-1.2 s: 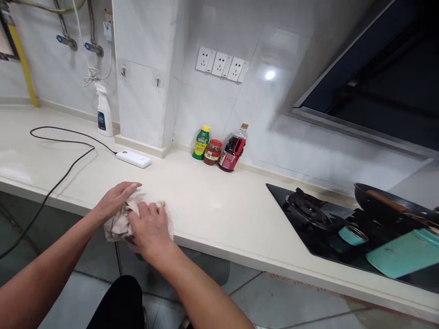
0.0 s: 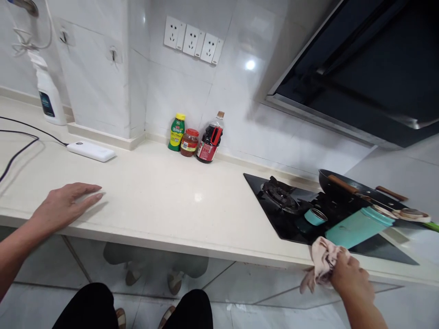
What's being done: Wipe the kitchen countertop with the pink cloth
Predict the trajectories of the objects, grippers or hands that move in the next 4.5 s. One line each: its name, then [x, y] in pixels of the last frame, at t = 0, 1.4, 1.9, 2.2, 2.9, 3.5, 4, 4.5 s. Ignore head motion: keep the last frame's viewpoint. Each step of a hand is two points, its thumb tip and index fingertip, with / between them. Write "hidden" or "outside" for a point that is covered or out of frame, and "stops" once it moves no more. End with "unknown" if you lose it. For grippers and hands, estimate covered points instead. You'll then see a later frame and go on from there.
pink cloth: [324, 260] [250, 226] [235, 184] [230, 173] [167, 161] [119, 180] [168, 184] [250, 223]
left hand: [101, 195]/[100, 193] [101, 203]/[105, 197] [99, 209]/[106, 199] [98, 210]/[106, 199] [97, 203]/[101, 195] [96, 197]/[97, 180] [100, 196]/[105, 192] [106, 200]/[107, 195]
right hand: [334, 265]/[336, 254] [253, 244]/[251, 231] [238, 188]/[238, 184] [222, 171]/[227, 171] [161, 163]/[163, 159] [103, 194]/[105, 184] [175, 191]/[170, 188] [251, 237]/[251, 227]

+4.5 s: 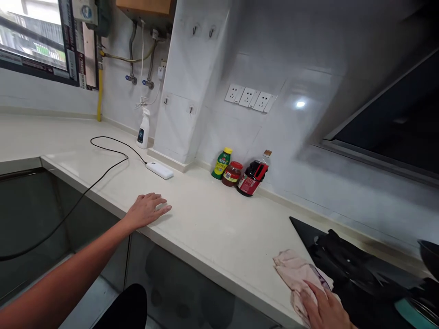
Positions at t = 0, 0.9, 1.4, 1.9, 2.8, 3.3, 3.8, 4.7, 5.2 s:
pink cloth: [300, 279] [215, 247] [251, 232] [273, 222] [176, 209] [219, 221] [222, 227] [242, 217] [284, 285]
left hand: [169, 207]/[167, 204] [166, 204]/[165, 202] [168, 210]/[167, 205] [168, 211]/[167, 204] [163, 200]/[161, 191] [164, 201]/[163, 196] [166, 203]/[165, 199] [163, 201]/[163, 198] [167, 205]/[165, 202]
right hand: [301, 297]/[301, 285] [222, 259]/[218, 250] unknown

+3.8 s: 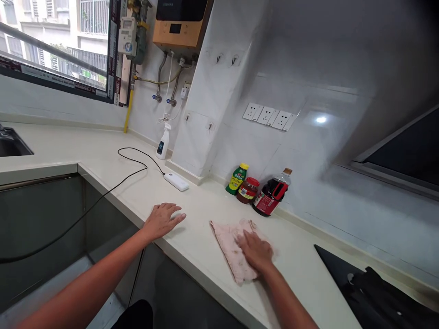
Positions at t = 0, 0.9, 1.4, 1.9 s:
pink cloth: [239, 248] [260, 238] outside [269, 254]
right hand: [239, 237]/[245, 233] [260, 232]/[263, 228] outside/[306, 321] [253, 238]/[261, 238]

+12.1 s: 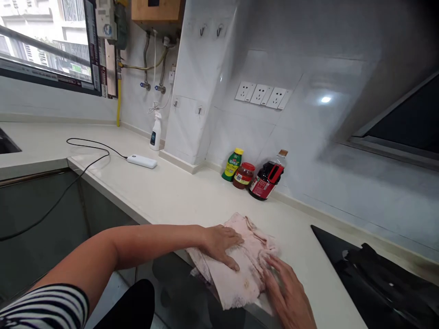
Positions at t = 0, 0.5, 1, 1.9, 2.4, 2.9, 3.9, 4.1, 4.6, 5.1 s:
pink cloth: [237, 260] [224, 268] [221, 290] hidden hidden [175, 223] [235, 228] [247, 229] [218, 249] [342, 321]
white power bank with black cable: [142, 161] [142, 161] [142, 161] [142, 161] [137, 161] [144, 170] [148, 175] stops
left hand: [239, 273]/[246, 245] [204, 278]/[215, 262] [215, 257]/[223, 230] [155, 190]/[159, 187] [154, 173]/[159, 164] [153, 182]/[162, 180] [187, 219]/[194, 209] [188, 217]/[194, 205] [186, 212]/[192, 209] [186, 216]/[192, 214]
right hand: [268, 275]/[264, 264] [252, 306]/[244, 294] [262, 273]/[269, 265] unknown

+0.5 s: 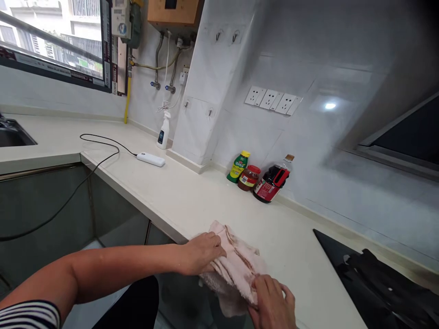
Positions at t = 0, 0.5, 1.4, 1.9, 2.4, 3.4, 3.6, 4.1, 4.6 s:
pink cloth: [232, 265] [234, 284] hidden hidden [183, 220] [241, 228] [253, 229] [226, 246] [344, 320]
white power bank with black cable: [151, 159] [151, 159] [151, 159] [146, 158] [153, 168] [158, 173] stops
left hand: [214, 273]/[224, 259] [229, 252]/[236, 228] [165, 187]/[168, 185] [161, 171]/[167, 163] [161, 180]/[170, 178] [198, 216]/[203, 207] [198, 214]/[203, 204] [195, 210]/[200, 207] [196, 213]/[200, 212]
right hand: [259, 301]/[251, 290] [274, 269]/[279, 262] unknown

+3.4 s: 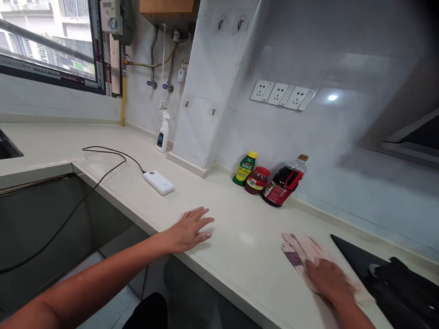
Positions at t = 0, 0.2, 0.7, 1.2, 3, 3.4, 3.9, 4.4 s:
pink cloth: [256, 241] [270, 242] [243, 267] outside [300, 217] [271, 214] [224, 182] [215, 182]
left hand: [208, 234]/[213, 221] [209, 231]/[212, 216] [204, 224]/[209, 219] [205, 229]/[209, 225] [207, 232]/[207, 226] [209, 236]/[209, 229] unknown

